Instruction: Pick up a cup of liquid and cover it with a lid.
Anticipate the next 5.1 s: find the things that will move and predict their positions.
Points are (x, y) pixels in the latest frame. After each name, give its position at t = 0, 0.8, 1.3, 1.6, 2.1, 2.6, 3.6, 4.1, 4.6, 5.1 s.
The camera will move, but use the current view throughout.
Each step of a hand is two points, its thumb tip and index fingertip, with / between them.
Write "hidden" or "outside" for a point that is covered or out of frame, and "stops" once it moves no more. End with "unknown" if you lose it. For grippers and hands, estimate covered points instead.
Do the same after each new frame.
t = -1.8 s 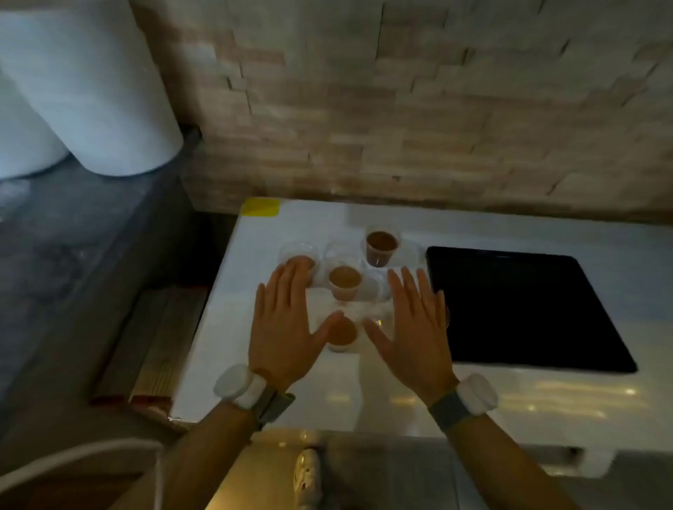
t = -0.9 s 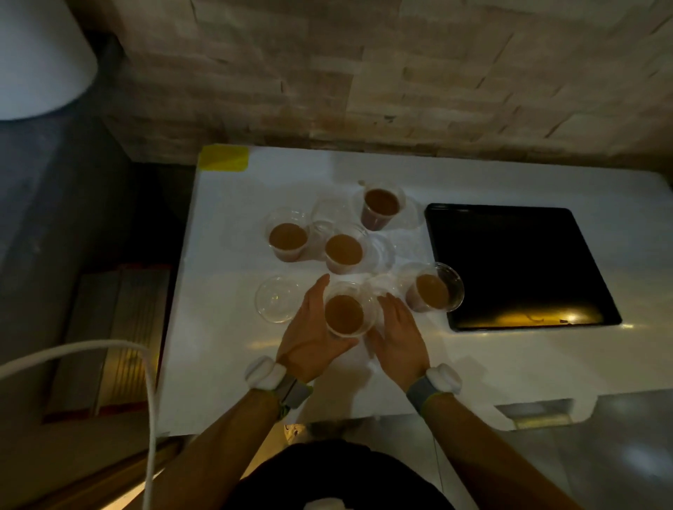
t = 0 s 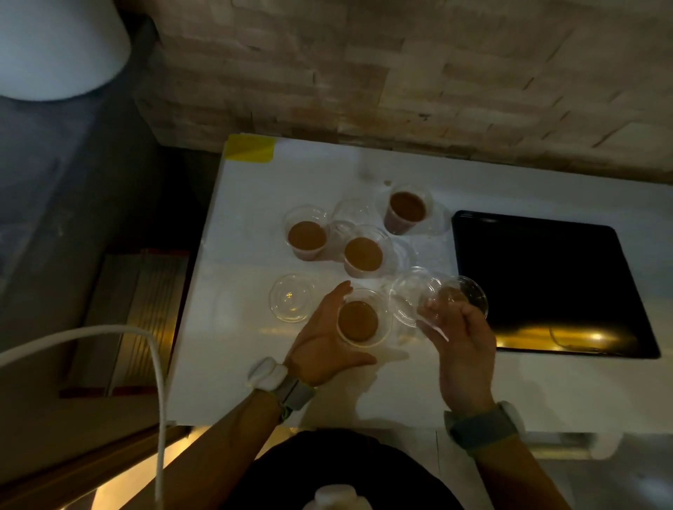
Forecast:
clear plastic cup of brown drink: (360, 320) (357, 319) (358, 318) (358, 318) (359, 320) (359, 323) (381, 325) (544, 243) (502, 219) (485, 215)
clear plastic lid: (416, 297) (360, 314) (360, 314) (360, 314) (361, 317) (362, 320) (385, 323) (560, 238) (510, 212) (493, 208)
left hand: (380, 355)/(349, 282) (366, 336)/(346, 285) (363, 338)/(355, 285) (361, 338)/(352, 286) (364, 337)/(355, 284) (341, 313)/(351, 292) (391, 348)/(367, 301) (541, 255)/(538, 226) (494, 220)/(485, 210) (480, 219)/(471, 210)
right hand: (445, 306)/(437, 309) (379, 324)/(380, 297) (366, 340)/(382, 291) (367, 339)/(386, 293) (362, 340)/(383, 293) (343, 339)/(381, 297) (382, 351)/(388, 324) (554, 269)/(550, 251) (503, 233)/(502, 218) (489, 231)/(489, 213)

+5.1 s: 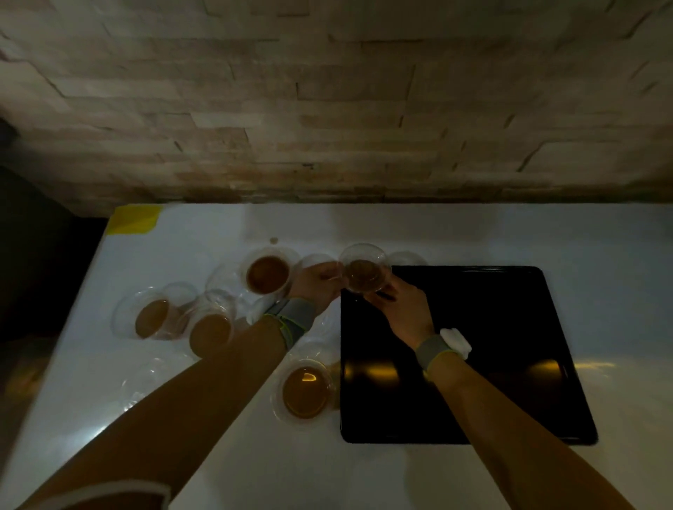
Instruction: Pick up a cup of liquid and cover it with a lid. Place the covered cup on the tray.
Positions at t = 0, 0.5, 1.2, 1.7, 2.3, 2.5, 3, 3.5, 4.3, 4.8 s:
clear plastic cup of brown drink: (305, 391) (305, 391) (265, 409) (219, 429) (210, 437) (212, 437) (206, 441) (205, 439) (218, 434) (211, 438)
clear plastic lid: (317, 318) (317, 318) (317, 318) (317, 313) (293, 402) (286, 414) (245, 415) (228, 421) (233, 422) (226, 426)
left hand: (345, 283)/(343, 271) (297, 322)/(298, 306) (267, 444)/(245, 385) (236, 452)/(205, 403) (220, 473)/(190, 402) (215, 477)/(189, 402) (209, 477)/(188, 404) (201, 469)/(184, 403) (191, 423)/(205, 392) (198, 468)/(199, 395)
right hand: (365, 294)/(368, 271) (356, 356)/(351, 347) (290, 410)/(280, 397) (305, 330)/(312, 334) (297, 392)/(286, 394) (303, 413)/(286, 418) (269, 418)/(260, 422) (244, 426)/(241, 388) (206, 474)/(229, 389) (206, 472)/(224, 391)

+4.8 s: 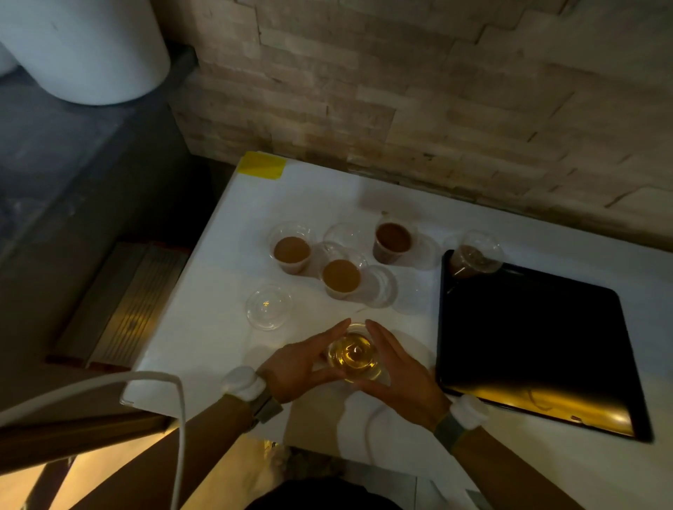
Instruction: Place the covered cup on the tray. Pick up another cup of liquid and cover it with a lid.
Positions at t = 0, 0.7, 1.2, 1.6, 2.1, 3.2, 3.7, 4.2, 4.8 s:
clear plastic cup of brown drink: (354, 354) (354, 350) (355, 347) (355, 348) (414, 341) (517, 274) stops
clear plastic lid: (355, 351) (355, 347) (358, 345) (358, 345) (424, 338) (528, 271) stops
left hand: (350, 372)/(346, 317) (349, 360)/(343, 318) (341, 341)/(348, 314) (337, 339)/(343, 328) (402, 332)/(409, 325) (520, 285)/(518, 280) (514, 283)/(510, 284) (382, 316)/(371, 325) (359, 291)/(332, 263)
right hand: (350, 379)/(368, 319) (348, 372)/(375, 321) (347, 368)/(374, 317) (345, 372)/(378, 329) (411, 361)/(425, 332) (521, 290)/(530, 272) (526, 283)/(528, 273) (423, 314)/(426, 301) (405, 306)/(418, 287)

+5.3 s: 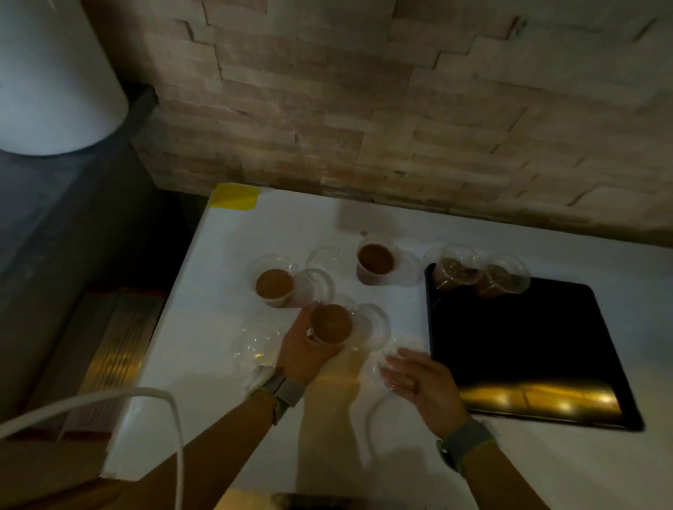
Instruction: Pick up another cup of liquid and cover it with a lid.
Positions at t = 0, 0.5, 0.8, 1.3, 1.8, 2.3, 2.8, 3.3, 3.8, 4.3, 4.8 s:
clear plastic cup of brown drink: (331, 324) (336, 377) (331, 380) (331, 382) (323, 387) (324, 382) (325, 378) (329, 376) (325, 376) (366, 375) (470, 316)
clear plastic lid: (397, 366) (359, 367) (335, 380) (338, 378) (328, 379) (328, 376) (328, 373) (330, 374) (330, 373) (370, 372) (475, 312)
left hand: (348, 340)/(324, 303) (353, 400)/(330, 350) (347, 400)/(328, 353) (341, 400)/(332, 358) (330, 393)/(326, 367) (330, 385)/(330, 358) (322, 386)/(320, 379) (331, 387)/(328, 373) (345, 386)/(334, 360) (372, 395)/(371, 365) (470, 333)/(462, 305)
right hand: (397, 368)/(395, 358) (371, 372)/(369, 342) (339, 405)/(336, 366) (331, 406)/(323, 369) (315, 400)/(306, 363) (304, 389)/(310, 347) (309, 389)/(312, 359) (311, 396)/(311, 355) (310, 385)/(330, 337) (387, 390)/(388, 365) (494, 327)/(492, 310)

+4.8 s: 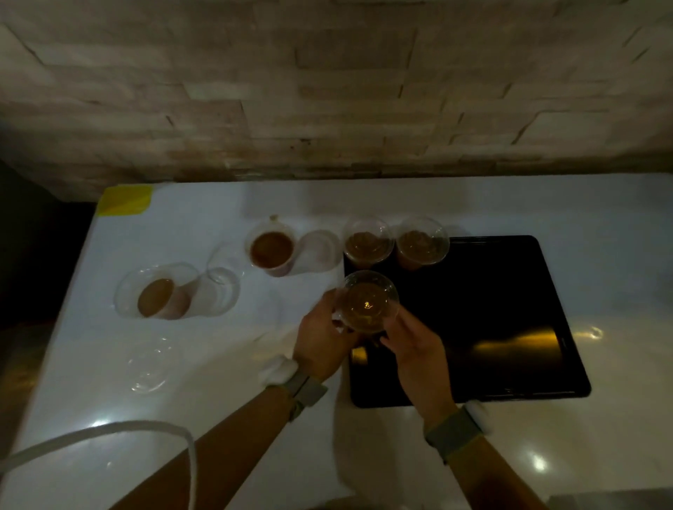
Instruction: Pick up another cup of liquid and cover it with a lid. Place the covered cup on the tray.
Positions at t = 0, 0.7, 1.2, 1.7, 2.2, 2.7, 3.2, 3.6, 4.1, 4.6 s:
clear plastic cup of dark brown drink: (272, 250) (272, 250) (272, 250) (272, 250) (274, 251) (270, 289) (253, 366) (271, 372) (259, 376) (253, 376)
clear plastic lid: (153, 365) (153, 365) (153, 365) (152, 362) (155, 367) (156, 374) (187, 369) (251, 371) (262, 368) (257, 368)
left hand: (371, 322)/(356, 293) (375, 314)/(360, 288) (269, 351)/(262, 329) (167, 375)/(124, 346) (173, 390)/(129, 342) (160, 384)/(149, 374) (191, 359)/(199, 345) (246, 382)/(245, 347) (256, 404)/(261, 367) (248, 409)/(237, 339)
right hand: (386, 316)/(381, 297) (392, 310)/(386, 294) (366, 348)/(356, 355) (265, 311)/(286, 288) (247, 272)/(286, 240) (244, 310)/(277, 282) (228, 382)/(252, 344) (293, 399)/(294, 358) (279, 396)/(287, 347) (263, 400)/(277, 337)

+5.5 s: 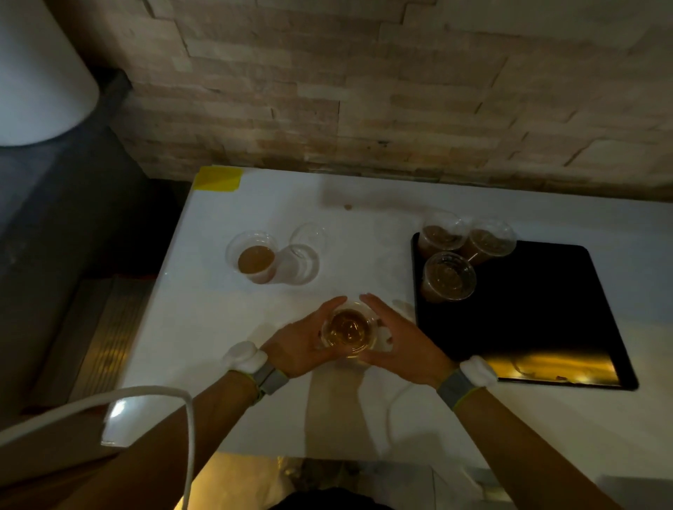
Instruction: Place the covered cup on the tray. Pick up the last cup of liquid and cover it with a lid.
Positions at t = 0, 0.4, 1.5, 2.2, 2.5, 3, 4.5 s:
clear plastic cup of dark brown drink: (349, 330) (348, 330) (408, 343) (519, 306) (516, 288) (512, 277) (488, 275)
clear plastic lid: (350, 327) (349, 326) (412, 339) (525, 303) (522, 285) (517, 273) (492, 274)
left hand: (354, 349)/(344, 293) (354, 347)/(346, 291) (379, 334)/(385, 330) (500, 315)/(499, 308) (502, 301)/(497, 290) (499, 292)/(491, 284) (266, 274)/(228, 245)
right hand: (352, 354)/(359, 296) (349, 352)/(356, 297) (417, 342)/(412, 320) (523, 311)/(519, 302) (520, 292)/(513, 283) (517, 279)/(505, 274) (304, 252)/(330, 221)

